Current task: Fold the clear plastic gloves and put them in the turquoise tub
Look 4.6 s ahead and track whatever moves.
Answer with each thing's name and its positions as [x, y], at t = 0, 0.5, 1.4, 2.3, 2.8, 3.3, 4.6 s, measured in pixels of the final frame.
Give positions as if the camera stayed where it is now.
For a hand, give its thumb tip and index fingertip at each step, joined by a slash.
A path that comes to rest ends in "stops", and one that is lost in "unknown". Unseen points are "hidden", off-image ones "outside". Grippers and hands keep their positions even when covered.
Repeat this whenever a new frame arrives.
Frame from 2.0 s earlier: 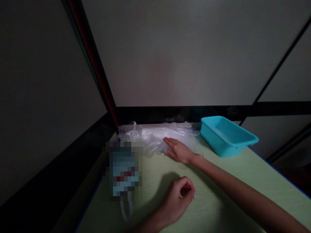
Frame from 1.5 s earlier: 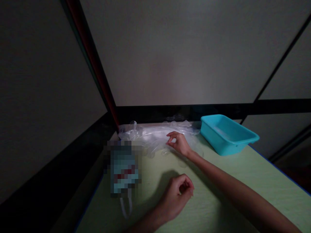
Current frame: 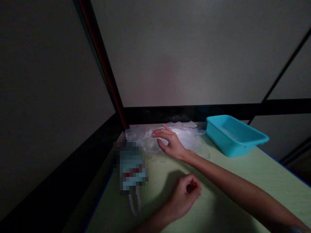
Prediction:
clear plastic glove: [152, 138] [204, 184] [196, 192] [206, 198] [208, 203] [202, 200] [207, 204]
right hand: [158, 141]/[150, 138] [216, 172]/[209, 156] [222, 192]/[206, 174] [224, 167]/[216, 160] [206, 210]/[194, 173] [208, 203]/[203, 168] [201, 202]/[192, 170]

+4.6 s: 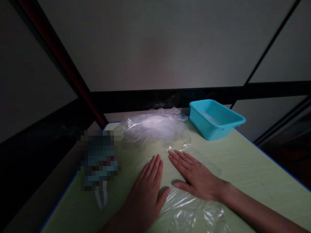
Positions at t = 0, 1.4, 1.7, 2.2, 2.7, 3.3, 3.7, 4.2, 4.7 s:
clear plastic glove: [181, 189] [185, 190] [185, 189] [184, 186] [183, 182] [181, 185] stops
left hand: [166, 189]/[166, 164] [160, 182]/[160, 158] [169, 187]/[159, 158] [167, 187]/[159, 158] [158, 171]/[156, 152] [172, 189]/[166, 165] [173, 194]/[164, 165] [173, 201]/[164, 167] [171, 203]/[163, 168]
right hand: [175, 188]/[169, 158] [153, 193]/[152, 161] [168, 192]/[161, 159] [187, 169]/[180, 148] [187, 166]/[185, 145] [167, 186]/[164, 157] [166, 188]/[162, 160] [166, 184]/[159, 163] [182, 176]/[174, 156]

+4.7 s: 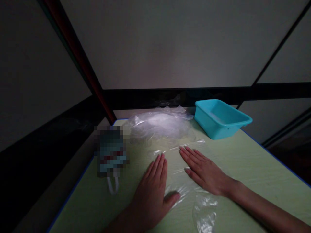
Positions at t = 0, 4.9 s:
clear plastic glove: [185, 179] [176, 178]
left hand: [175, 195]/[168, 163] [199, 222]/[212, 225]
right hand: [186, 171]/[179, 152] [218, 203]/[207, 210]

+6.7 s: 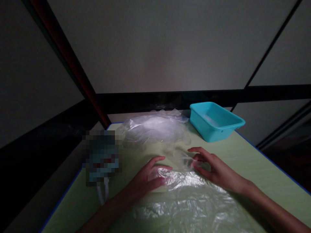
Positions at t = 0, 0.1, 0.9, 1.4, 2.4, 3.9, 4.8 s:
clear plastic glove: [185, 197] [184, 198] [181, 197] [179, 197] [181, 195] [171, 194] [170, 193]
left hand: [166, 176]/[167, 159] [164, 179]/[162, 158] [164, 189]/[171, 169] [173, 200]/[173, 168] [170, 190]/[169, 162] [154, 161]/[161, 155] [152, 162]/[155, 151]
right hand: [197, 169]/[188, 152] [196, 165]/[187, 153] [185, 177]/[175, 165] [179, 206]/[171, 166] [197, 180]/[192, 152] [181, 202]/[169, 185] [180, 202]/[169, 185]

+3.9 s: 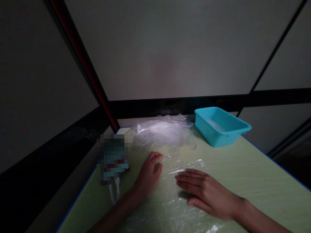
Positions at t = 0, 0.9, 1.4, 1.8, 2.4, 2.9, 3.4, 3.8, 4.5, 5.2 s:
clear plastic glove: [177, 197] [177, 196] [176, 197] [184, 204] [186, 204] [189, 204] [190, 200] [190, 200] [190, 203] [188, 203]
left hand: [160, 164]/[167, 158] [158, 165]/[162, 155] [160, 163]/[162, 166] [164, 191]/[171, 192] [174, 204]/[179, 176] [175, 201]/[180, 179] [175, 198]/[179, 179] [175, 198]/[181, 182] [176, 198]/[185, 187] [175, 196]/[180, 177]
right hand: [187, 205]/[175, 188] [187, 205]/[176, 189] [187, 202]/[177, 186] [192, 188]/[184, 178] [186, 204]/[177, 176] [197, 185]/[189, 170] [209, 177]/[200, 170] [208, 177]/[200, 171] [206, 189]/[195, 175] [192, 209]/[179, 171]

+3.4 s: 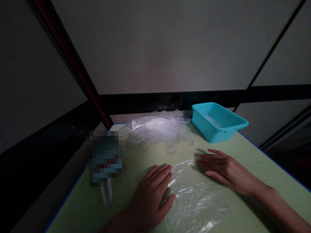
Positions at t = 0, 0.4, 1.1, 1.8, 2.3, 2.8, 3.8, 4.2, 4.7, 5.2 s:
left hand: [171, 196]/[176, 177] [172, 197]/[178, 180] [172, 197]/[182, 185] [171, 194]/[177, 175] [172, 203]/[176, 173] [171, 202]/[177, 173] [160, 178]/[165, 162] [160, 179]/[165, 160] [160, 177]/[164, 158] [158, 175]/[164, 158]
right hand: [206, 174]/[197, 167] [205, 174]/[197, 168] [203, 186]/[192, 172] [188, 207]/[176, 169] [189, 211]/[178, 169] [205, 192]/[194, 161] [210, 164]/[201, 157] [209, 165]/[199, 159] [208, 165]/[199, 156] [207, 165]/[198, 154]

